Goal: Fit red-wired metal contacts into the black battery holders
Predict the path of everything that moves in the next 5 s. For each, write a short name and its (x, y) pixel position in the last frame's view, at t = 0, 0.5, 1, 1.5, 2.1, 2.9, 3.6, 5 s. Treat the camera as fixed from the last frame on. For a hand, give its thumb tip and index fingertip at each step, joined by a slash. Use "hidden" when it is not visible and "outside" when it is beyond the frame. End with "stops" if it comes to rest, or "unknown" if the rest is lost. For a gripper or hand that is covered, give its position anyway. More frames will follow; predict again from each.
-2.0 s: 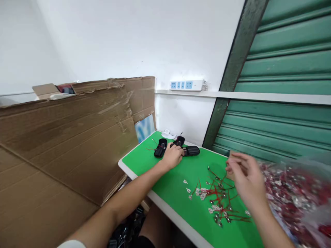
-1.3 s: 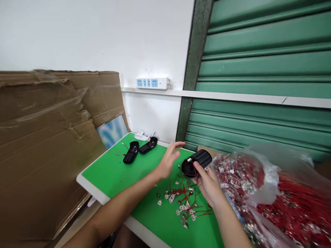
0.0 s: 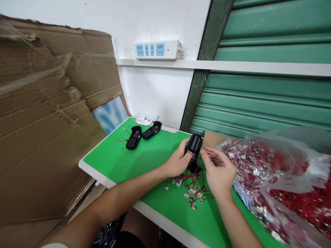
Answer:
black battery holder: (193, 152) (191, 153) (190, 153) (191, 153) (192, 152) (196, 153) (197, 155) (176, 138)
left hand: (192, 151)/(194, 140) (191, 154)/(197, 140) (190, 154)/(197, 141) (191, 155)/(198, 141) (192, 159)/(195, 139) (194, 155)/(200, 147) (194, 157)/(201, 150) (176, 137)/(175, 132)
right hand: (201, 150)/(204, 148) (195, 156)/(197, 146) (195, 156)/(202, 147) (195, 156)/(203, 148) (194, 156)/(196, 152) (195, 156)/(203, 140) (195, 157)/(201, 141) (191, 165)/(190, 166)

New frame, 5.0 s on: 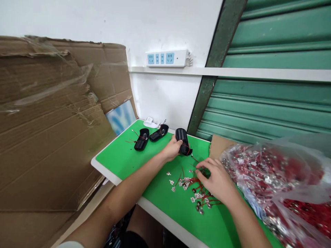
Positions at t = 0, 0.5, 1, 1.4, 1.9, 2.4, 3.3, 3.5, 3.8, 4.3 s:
black battery holder: (183, 142) (190, 149) (197, 154) (199, 156) (198, 157) stops
red-wired metal contact: hidden hidden (212, 163) (217, 160) (223, 154) (210, 157) (206, 157) stops
left hand: (183, 141)/(182, 136) (189, 148)/(195, 147) (196, 154)/(203, 154) (200, 156)/(205, 156) (201, 156)/(203, 157) (202, 157)/(200, 159) (199, 157)/(200, 157) stops
right hand: (198, 169)/(197, 170) (208, 161)/(207, 162) (211, 155)/(216, 153) (214, 154)/(215, 155) (221, 153)/(221, 155) (206, 157)/(206, 161) (204, 158)/(204, 161) stops

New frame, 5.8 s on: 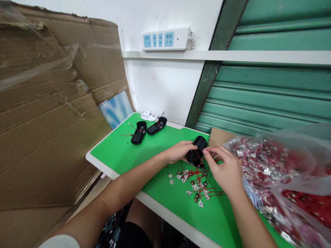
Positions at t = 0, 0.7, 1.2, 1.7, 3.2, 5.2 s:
right hand: (204, 151)/(204, 153) (203, 152)/(202, 153) (203, 151)/(208, 136) (202, 150)/(208, 137) (200, 150)/(205, 138) (203, 147)/(213, 138)

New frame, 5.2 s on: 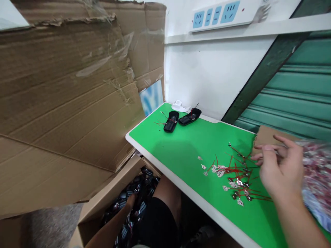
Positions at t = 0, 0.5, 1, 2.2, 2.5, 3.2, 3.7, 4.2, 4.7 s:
black battery holder: (190, 117) (190, 117) (190, 117) (240, 132) (268, 142) (260, 154) (254, 152) stops
right hand: (257, 145)/(271, 137) (258, 145)/(271, 137) (259, 146)/(263, 136) (254, 145)/(242, 150) (285, 145)/(261, 147) (305, 149)/(291, 150) (275, 147)/(274, 147) (263, 150)/(261, 143) (262, 151)/(270, 142)

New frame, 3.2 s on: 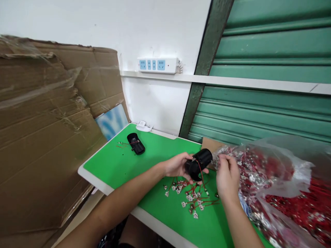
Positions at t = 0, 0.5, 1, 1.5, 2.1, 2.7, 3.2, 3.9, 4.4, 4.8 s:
black battery holder: (199, 164) (197, 162) (194, 162) (194, 163) (193, 162) (193, 159) (195, 162) (196, 162) (197, 162) (178, 144)
left hand: (194, 160)/(206, 165) (197, 165)/(198, 159) (194, 161)/(197, 147) (194, 162)/(199, 148) (194, 162)/(197, 148) (194, 163)/(196, 147) (194, 162)/(199, 155) (194, 163)/(199, 156) (195, 164)/(199, 157) (177, 141)/(177, 136)
right hand: (219, 155)/(216, 157) (204, 157)/(206, 157) (198, 161)/(197, 155) (198, 162)/(202, 154) (196, 161)/(200, 155) (195, 161)/(199, 155) (195, 162)/(203, 147) (194, 163)/(201, 148) (194, 162)/(202, 148) (191, 167)/(189, 163)

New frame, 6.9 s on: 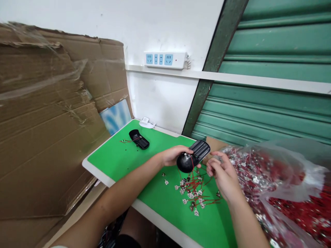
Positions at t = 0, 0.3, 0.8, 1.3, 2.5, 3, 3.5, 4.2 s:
red-wired metal contact: (209, 164) (206, 156) (209, 157) (206, 157) (202, 160) hidden hidden hidden
left hand: (193, 153)/(198, 160) (188, 148)/(201, 153) (188, 148)/(196, 154) (196, 153)/(198, 158) (199, 160)/(200, 149) (198, 161)/(201, 148) (199, 160)/(202, 148) (197, 155)/(197, 146)
right hand: (208, 160)/(212, 154) (206, 158)/(208, 150) (207, 157)/(205, 158) (202, 158)/(201, 160) (200, 158)/(203, 147) (200, 160)/(206, 146) (199, 159)/(205, 146) (209, 156)/(210, 145)

